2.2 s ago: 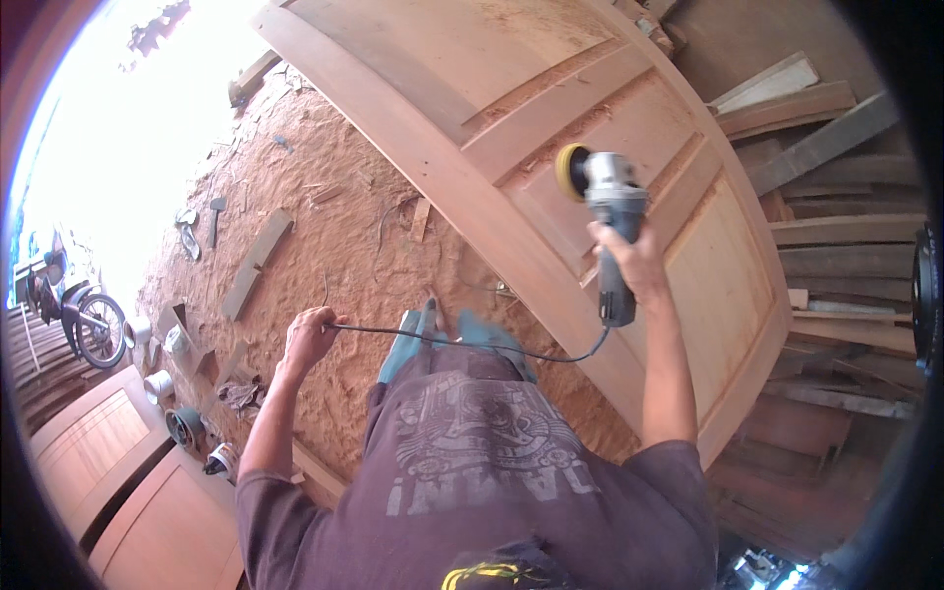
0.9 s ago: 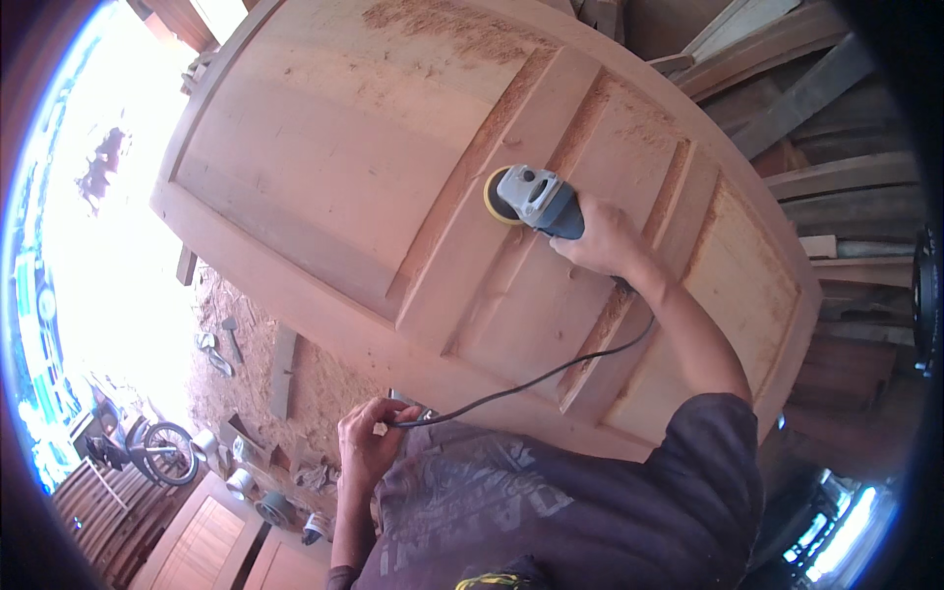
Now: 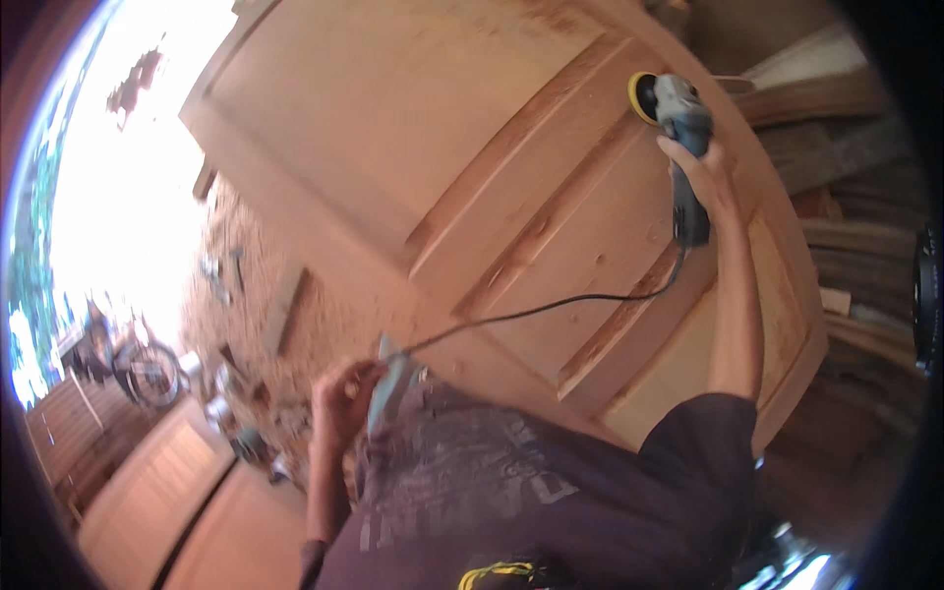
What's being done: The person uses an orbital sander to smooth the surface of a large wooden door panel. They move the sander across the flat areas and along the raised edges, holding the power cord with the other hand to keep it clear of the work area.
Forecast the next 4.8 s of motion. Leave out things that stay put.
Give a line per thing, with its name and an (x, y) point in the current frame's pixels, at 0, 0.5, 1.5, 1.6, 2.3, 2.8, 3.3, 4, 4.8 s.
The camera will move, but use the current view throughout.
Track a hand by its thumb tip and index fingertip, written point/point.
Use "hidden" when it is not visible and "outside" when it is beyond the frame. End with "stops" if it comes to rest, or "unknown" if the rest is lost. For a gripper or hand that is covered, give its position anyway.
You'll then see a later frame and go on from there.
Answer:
grey and blue sander with yellow disc: (686, 130) (460, 303) (628, 139) (634, 132) (692, 79) (508, 313) (538, 263) (631, 207) (580, 200)
black power cord: (546, 307) (434, 395) (561, 319) (564, 316) (575, 260) (461, 401) (489, 387) (508, 365) (525, 350)
left hand: (380, 373)/(375, 362) (337, 384)/(335, 370) (394, 355)/(391, 340) (397, 353)/(393, 339) (402, 364)/(393, 349) (359, 391)/(354, 378) (366, 393)/(363, 379) (367, 385)/(362, 370) (379, 356)/(377, 341)
right hand: (658, 143)/(665, 144) (471, 331)/(483, 292) (624, 168)/(635, 147) (631, 159)/(641, 138) (672, 82)/(685, 76) (508, 349)/(525, 309) (542, 292)/(555, 246) (607, 240)/(622, 223) (593, 233)/(600, 209)

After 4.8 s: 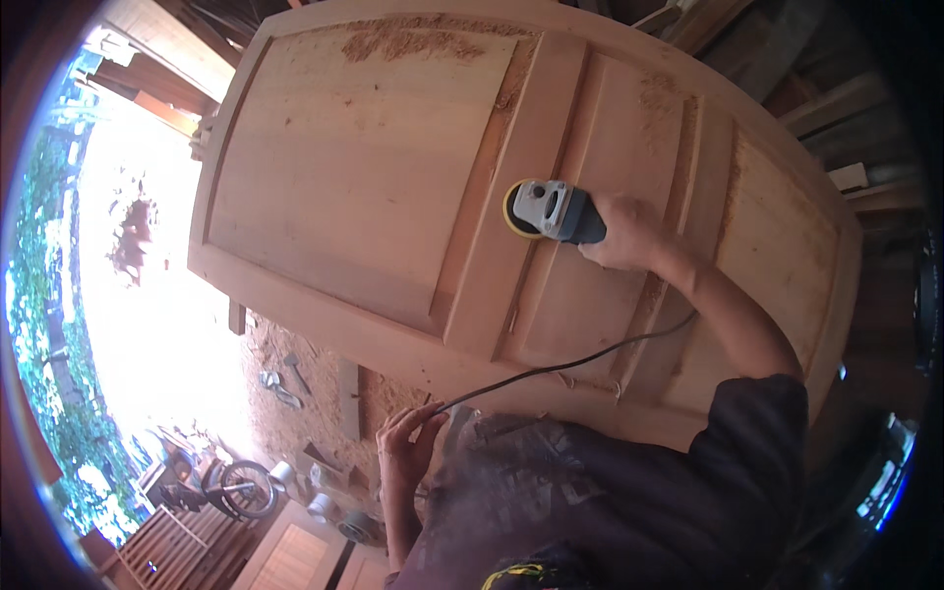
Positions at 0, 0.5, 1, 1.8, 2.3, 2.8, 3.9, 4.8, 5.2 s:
grey and blue sander with yellow disc: (563, 212) (596, 110) (610, 44) (560, 216) (529, 264) (562, 179) (619, 45) (552, 190) (571, 116)
black power cord: (568, 366) (601, 310) (608, 268) (559, 378) (551, 385) (570, 338) (582, 268) (562, 351) (578, 309)
left hand: (441, 416)/(436, 404) (456, 402)/(451, 387) (468, 385)/(463, 370) (439, 432)/(430, 423) (439, 427)/(430, 415) (445, 403)/(436, 392) (453, 398)/(443, 389) (444, 414)/(433, 404) (444, 394)/(434, 387)
right hand: (586, 237)/(585, 211) (610, 138)/(611, 111) (611, 71)/(611, 42) (569, 250)/(572, 219) (552, 285)/(553, 250) (576, 201)/(578, 171) (602, 63)/(614, 58) (562, 218)/(562, 178) (579, 147)/(586, 120)

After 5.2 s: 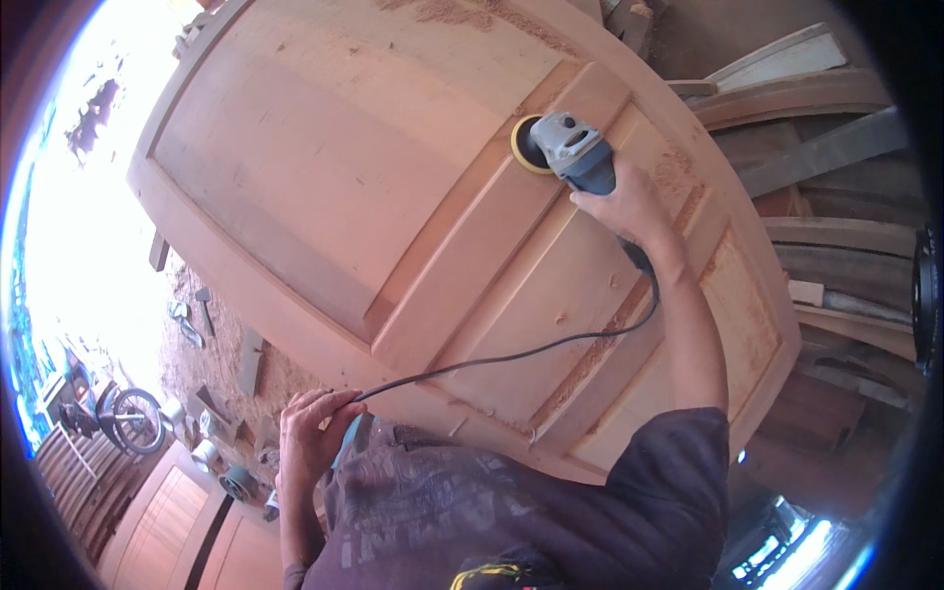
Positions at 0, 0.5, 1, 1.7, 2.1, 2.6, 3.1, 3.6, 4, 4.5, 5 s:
grey and blue sander with yellow disc: (583, 158) (630, 99) (656, 70) (442, 383) (467, 352) (540, 238) (603, 144) (645, 70) (652, 257) (651, 444) (562, 447)
black power cord: (519, 355) (551, 314) (561, 283) (430, 447) (446, 445) (495, 401) (535, 348) (559, 295) (495, 415) (489, 512) (520, 521)
left hand: (362, 407)/(352, 395) (376, 388)/(367, 378) (389, 388)/(380, 377) (334, 456)/(327, 445) (338, 460)/(329, 451) (356, 438)/(347, 426) (369, 411)/(361, 399) (388, 420)/(379, 405) (330, 474)/(321, 464) (369, 515)/(363, 509) (428, 533)/(421, 528)
right hand: (578, 192)/(595, 167) (621, 126)/(623, 103) (640, 86)/(651, 82) (459, 414)/(466, 373) (483, 377)/(489, 340) (549, 275)/(561, 239) (607, 176)/(613, 156) (633, 94)/(646, 84) (625, 277)/(631, 258) (624, 458)/(639, 440) (565, 467)/(578, 441)

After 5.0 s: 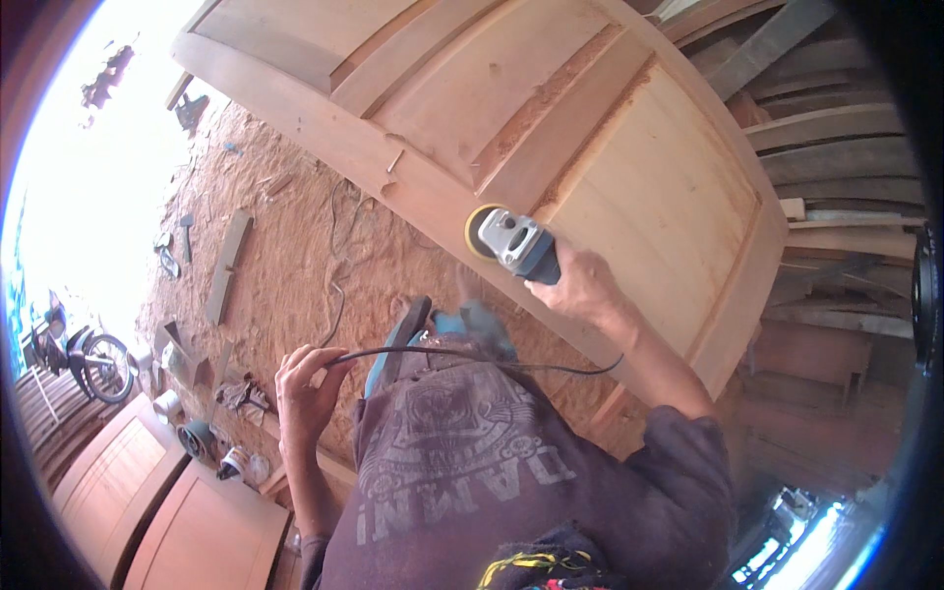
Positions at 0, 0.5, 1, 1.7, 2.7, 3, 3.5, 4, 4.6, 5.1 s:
grey and blue sander with yellow disc: (527, 249) (597, 174) (561, 201) (599, 134) (551, 234) (602, 175) (639, 120) (658, 86) (673, 56) (545, 200)
black power cord: (479, 358) (556, 314) (533, 339) (565, 279) (533, 317) (568, 286) (605, 247) (616, 220) (618, 194) (542, 297)
left hand: (349, 363)/(340, 352) (409, 353)/(400, 342) (402, 368)/(392, 360) (423, 329)/(413, 320) (409, 326)/(400, 313) (427, 299)/(419, 287) (455, 267)/(445, 255) (469, 248)/(462, 236) (483, 253)/(473, 241) (409, 300)/(401, 284)
right hand: (534, 278)/(546, 244) (600, 201)/(611, 173) (562, 233)/(565, 196) (598, 161)/(605, 134) (569, 258)/(571, 225) (608, 202)/(615, 168) (642, 143)/(647, 125) (659, 106)/(661, 95) (667, 73)/(672, 71) (559, 229)/(562, 196)

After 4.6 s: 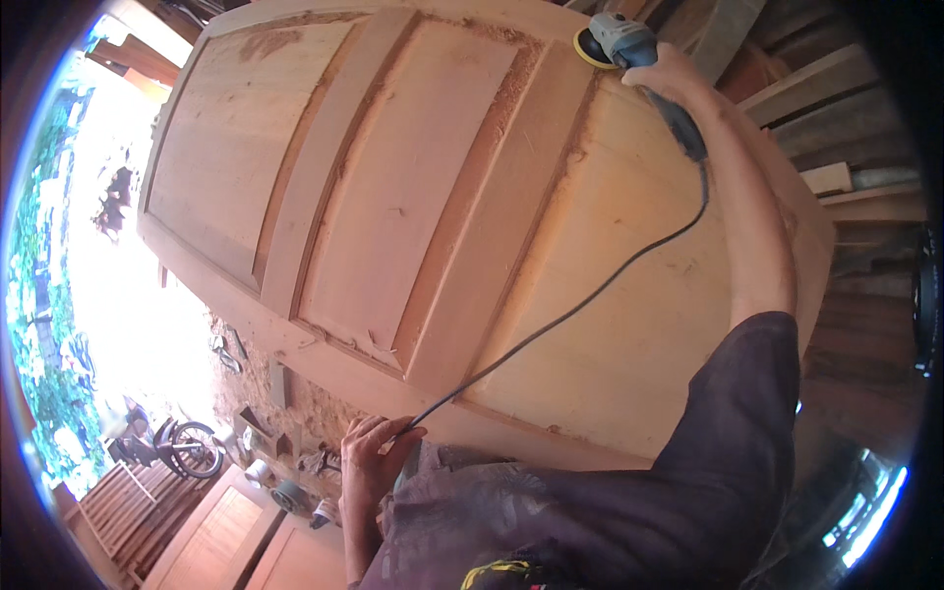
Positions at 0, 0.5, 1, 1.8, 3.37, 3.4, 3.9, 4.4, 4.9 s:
grey and blue sander with yellow disc: (634, 50) (485, 347) (506, 295) (576, 117) (540, 248) (545, 233) (599, 113) (617, 52) (474, 374)
black power cord: (578, 307) (482, 458) (491, 428) (552, 345) (510, 413) (510, 404) (559, 336) (549, 302) (446, 454)
left hand: (418, 432)/(408, 423) (373, 470)/(364, 459) (374, 457)/(365, 447) (386, 430)/(378, 419) (382, 450)/(373, 440) (384, 446)/(374, 436) (392, 415)/(383, 407) (391, 436)/(382, 428) (354, 476)/(345, 468)
right hand: (631, 82)/(640, 72) (501, 380)/(506, 334) (522, 319)/(524, 278) (585, 149)/(591, 122) (548, 282)/(554, 235) (554, 268)/(561, 220) (607, 152)/(610, 116) (609, 70)/(623, 57) (486, 404)/(488, 360)

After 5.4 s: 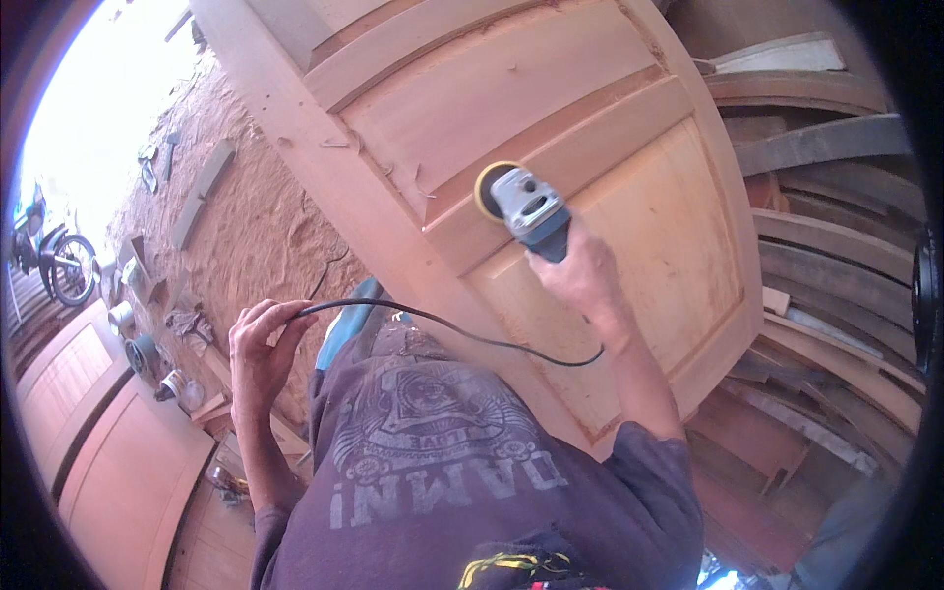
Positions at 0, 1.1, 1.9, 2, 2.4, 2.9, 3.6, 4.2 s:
grey and blue sander with yellow disc: (537, 217) (687, 119) (688, 151) (633, 199) (470, 289) (599, 196) (690, 139) (715, 123)
black power cord: (457, 329) (572, 256) (515, 270) (474, 322) (429, 342) (500, 316) (568, 272) (584, 253)
left hand: (309, 320)/(303, 304) (380, 264)/(374, 249) (306, 301)/(299, 291) (299, 308)/(292, 292) (298, 318)/(294, 303) (337, 294)/(333, 277) (387, 266)/(388, 247) (399, 266)/(398, 249)
right hand: (532, 253)/(557, 216) (678, 139)/(691, 129) (659, 158)/(667, 154) (611, 220)/(624, 202) (486, 320)/(506, 287) (597, 225)/(616, 206) (681, 162)/(694, 152) (703, 141)/(711, 137)

